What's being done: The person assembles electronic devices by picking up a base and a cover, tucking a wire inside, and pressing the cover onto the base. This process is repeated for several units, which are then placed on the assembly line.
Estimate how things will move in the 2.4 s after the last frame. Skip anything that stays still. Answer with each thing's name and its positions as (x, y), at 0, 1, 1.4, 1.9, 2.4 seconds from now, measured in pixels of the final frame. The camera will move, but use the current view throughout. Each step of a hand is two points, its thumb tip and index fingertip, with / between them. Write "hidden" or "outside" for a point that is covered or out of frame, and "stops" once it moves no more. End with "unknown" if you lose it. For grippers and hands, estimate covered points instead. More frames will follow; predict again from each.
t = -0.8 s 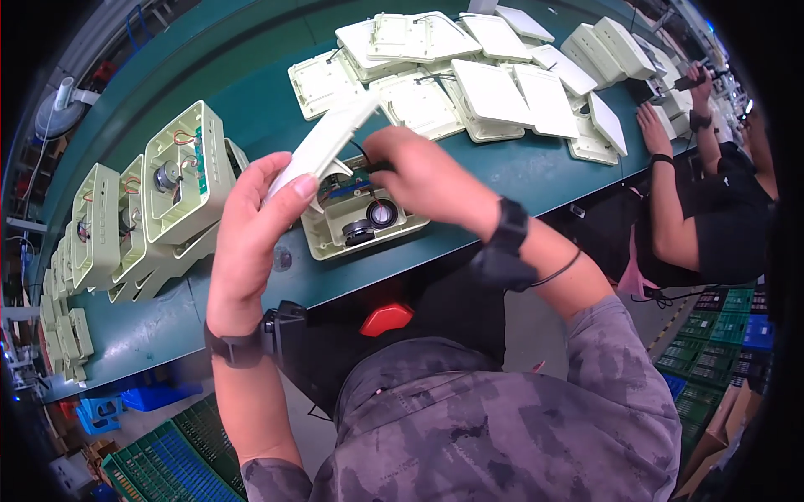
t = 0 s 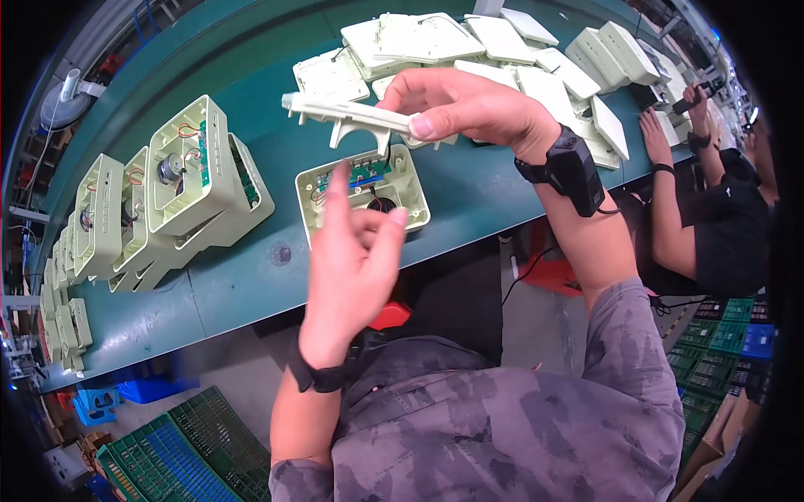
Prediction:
white plastic device cover: (356, 117) (356, 193) stops
left hand: (392, 212)/(339, 167) (450, 234)/(426, 242) (454, 241)/(429, 252) (444, 271)/(417, 267) (444, 264)/(417, 256)
right hand: (410, 138)/(387, 119) (403, 231)/(364, 181) (406, 229)/(363, 183) (402, 234)/(364, 187) (397, 233)/(362, 187)

